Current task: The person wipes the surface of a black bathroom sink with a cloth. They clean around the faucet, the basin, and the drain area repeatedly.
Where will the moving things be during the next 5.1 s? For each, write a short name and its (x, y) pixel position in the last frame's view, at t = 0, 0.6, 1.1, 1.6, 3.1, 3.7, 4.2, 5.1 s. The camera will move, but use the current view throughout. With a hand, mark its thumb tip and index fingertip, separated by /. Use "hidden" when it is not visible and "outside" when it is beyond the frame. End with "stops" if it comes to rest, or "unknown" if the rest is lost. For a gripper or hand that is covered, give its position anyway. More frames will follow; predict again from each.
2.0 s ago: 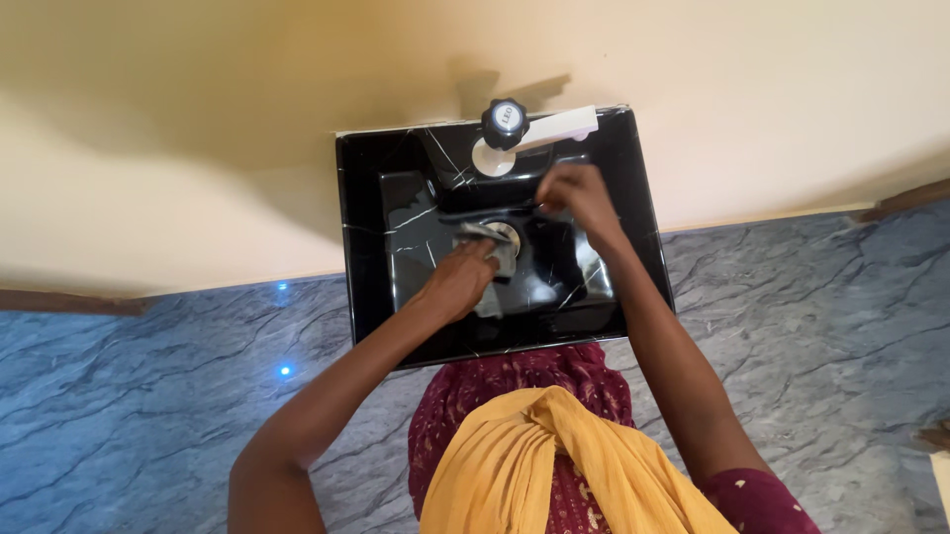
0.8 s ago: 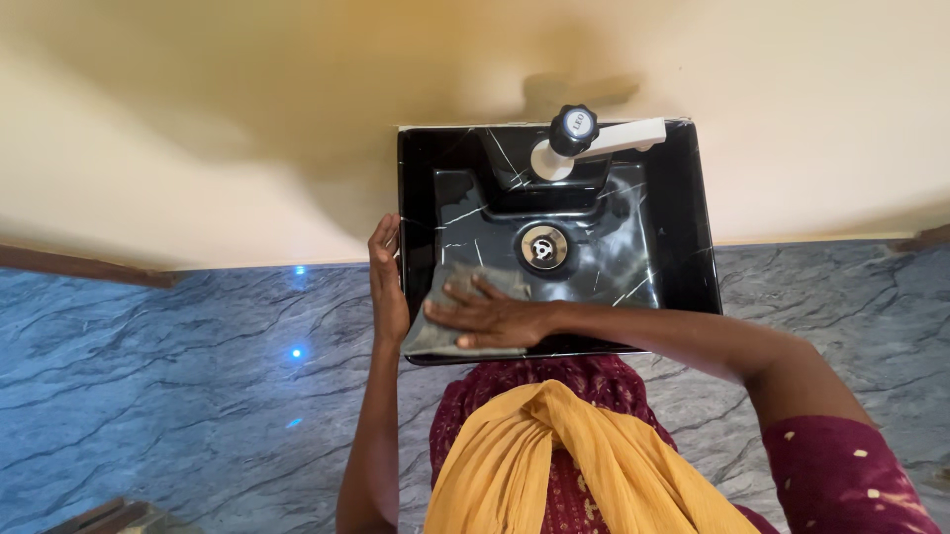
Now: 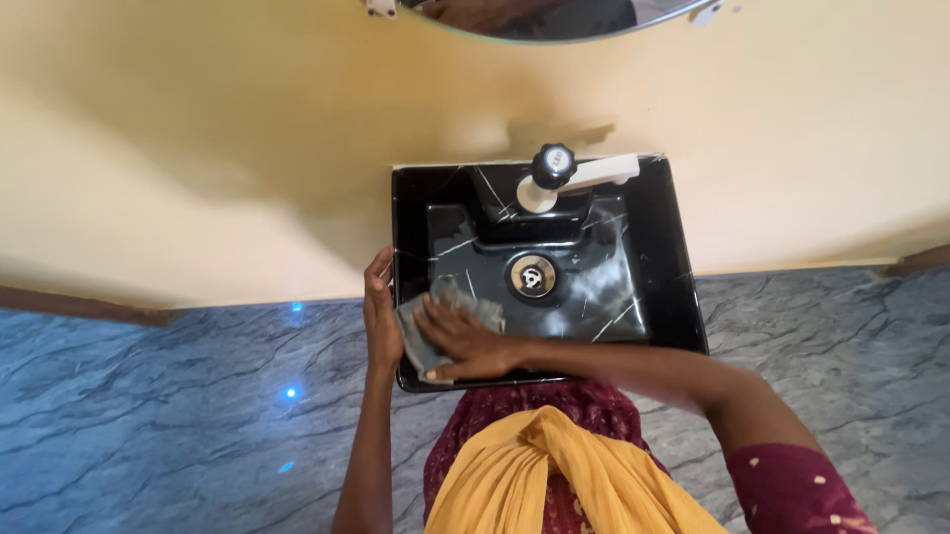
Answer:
grey cleaning cloth: (442, 329) (571, 346) (485, 362) (497, 344) (652, 208) (645, 304) (485, 318) (555, 313)
left hand: (375, 281)/(386, 249) (420, 272)/(409, 247) (413, 284)/(411, 250) (416, 286)/(415, 250) (438, 289)/(440, 262) (442, 302)/(428, 272) (433, 282)/(415, 256) (444, 281)/(424, 255)
right hand: (431, 374)/(419, 310) (564, 347)/(560, 334) (490, 376)/(475, 357) (501, 353)/(494, 343) (633, 238)/(627, 205) (628, 333)/(619, 325) (451, 360)/(441, 332) (521, 345)/(525, 327)

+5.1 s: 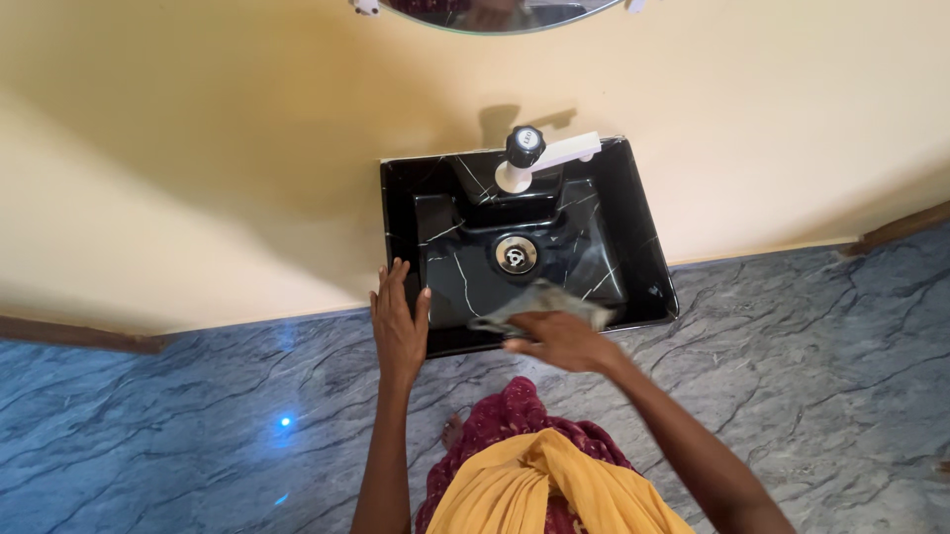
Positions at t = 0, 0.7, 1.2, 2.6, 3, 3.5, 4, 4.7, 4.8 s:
grey cleaning cloth: (540, 310) (551, 254) (554, 316) (479, 322) (511, 318) (511, 320) (417, 225) (547, 233) (560, 229)
left hand: (426, 288)/(405, 264) (422, 296)/(398, 268) (409, 288)/(384, 266) (411, 297)/(395, 270) (410, 299)/(397, 273) (414, 300)/(400, 275) (413, 298)/(399, 275) (423, 297)/(397, 271) (425, 289)/(399, 263)
right hand: (510, 344)/(512, 327) (555, 277)/(535, 244) (564, 313)/(571, 313) (464, 369)/(458, 329) (496, 355)/(487, 321) (509, 339)/(503, 332) (412, 262)/(401, 213) (553, 244)/(525, 226) (567, 240)/(546, 230)

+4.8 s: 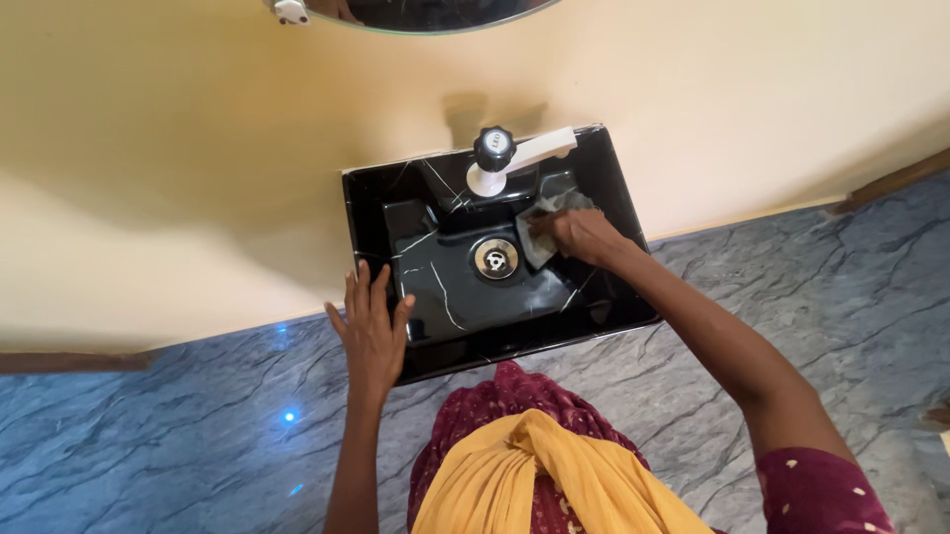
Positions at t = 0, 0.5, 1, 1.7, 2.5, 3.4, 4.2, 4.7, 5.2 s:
grey cleaning cloth: (548, 225) (585, 156) (606, 205) (575, 303) (559, 310) (508, 194) (508, 201) (427, 171) (433, 191)
left hand: (410, 296)/(383, 270) (412, 282)/(388, 263) (409, 283)/(383, 264) (396, 276)/(375, 264) (393, 282)/(372, 271) (405, 292)/(383, 278) (426, 295)/(403, 270) (425, 295)/(406, 270) (411, 297)/(391, 276)
right hand: (555, 236)/(534, 226) (578, 179)/(570, 157) (608, 223)/(595, 223) (563, 338)/(543, 314) (546, 348)/(533, 324) (506, 199)/(507, 172) (513, 218)/(506, 187) (432, 192)/(403, 165) (441, 221)/(421, 204)

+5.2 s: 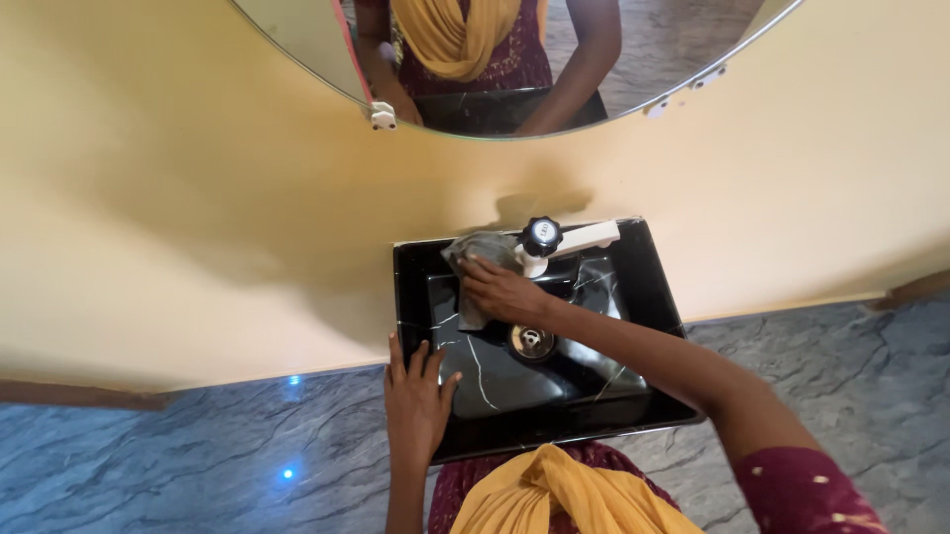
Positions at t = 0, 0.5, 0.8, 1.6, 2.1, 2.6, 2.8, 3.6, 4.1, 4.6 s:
grey cleaning cloth: (479, 270) (492, 288) (468, 265) (466, 270) (496, 305) (568, 273) (565, 263) (557, 257) (549, 258) (538, 288)
left hand: (457, 373)/(439, 351) (454, 370)/(436, 351) (453, 370)/(435, 348) (445, 370)/(430, 349) (439, 368)/(423, 346) (447, 362)/(430, 343) (443, 362)/(428, 346) (500, 288)/(485, 244) (500, 288)/(486, 244) (491, 266)/(483, 244)
right hand: (485, 298)/(467, 281) (525, 314)/(477, 316) (465, 299)/(462, 289) (473, 295)/(460, 272) (518, 312)/(480, 309) (570, 288)/(572, 245) (544, 302)/(546, 256) (539, 279)/(543, 249) (539, 277)/(541, 250) (531, 311)/(507, 285)

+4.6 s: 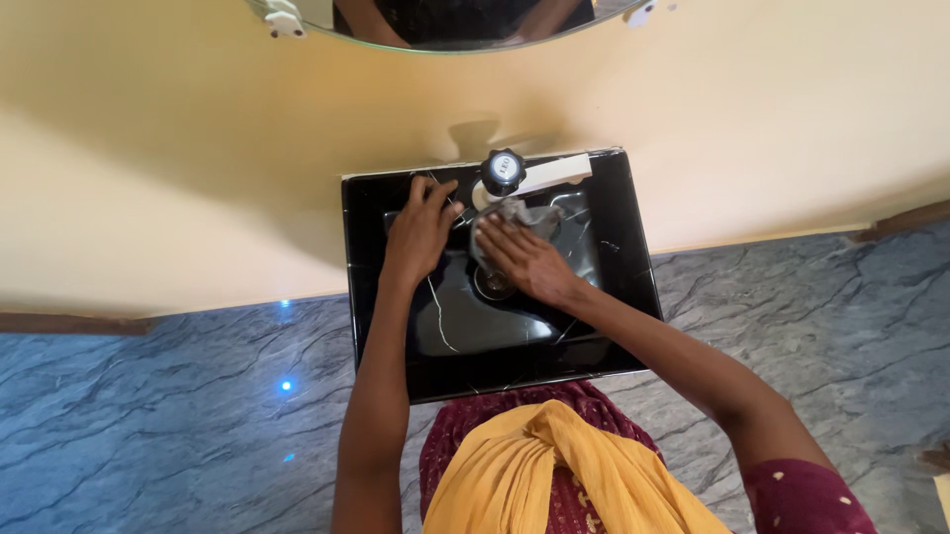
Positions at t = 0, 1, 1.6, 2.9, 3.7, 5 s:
grey cleaning cloth: (511, 231) (531, 228) (514, 224) (553, 166) (488, 175) (556, 176)
left hand: (457, 208)/(450, 183) (448, 209)/(434, 188) (514, 246)/(487, 223) (551, 157)/(533, 148) (542, 151)/(530, 155) (591, 199)/(591, 153)
right hand: (502, 255)/(477, 229) (530, 241)/(519, 204) (521, 233)/(515, 203) (589, 135)/(573, 140) (583, 137)/(555, 146) (652, 113)/(568, 126)

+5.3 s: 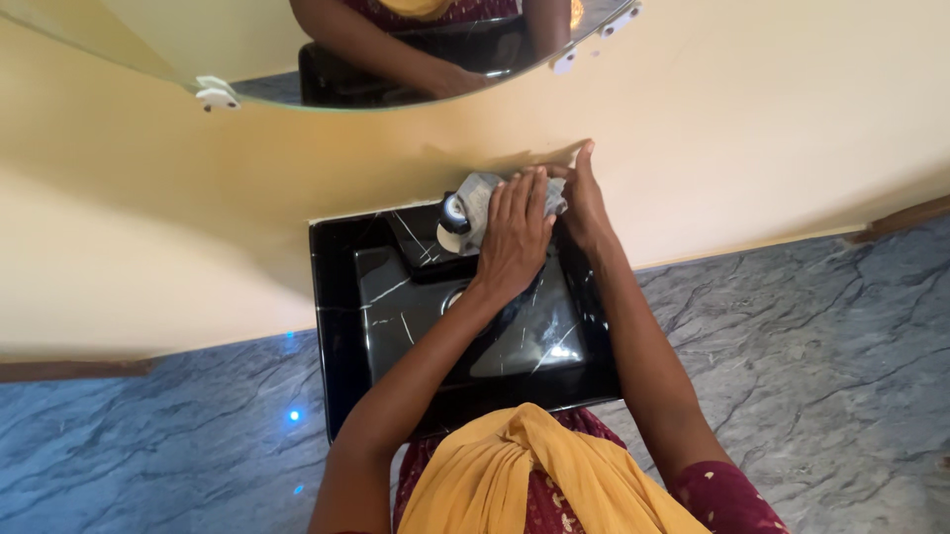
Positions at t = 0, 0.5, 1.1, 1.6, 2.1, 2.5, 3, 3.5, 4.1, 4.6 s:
grey cleaning cloth: (499, 203) (493, 219) (489, 232) (493, 199) (497, 210) (483, 226) (481, 214) (462, 230) (470, 191) (467, 241)
left hand: (552, 220)/(535, 172) (545, 233)/(516, 185) (539, 266)/(511, 212) (552, 208)/(535, 188) (519, 225)/(526, 178) (484, 265)/(509, 227) (515, 242)/(496, 196) (446, 238)/(438, 205) (459, 182)/(484, 191) (454, 247)/(441, 220)

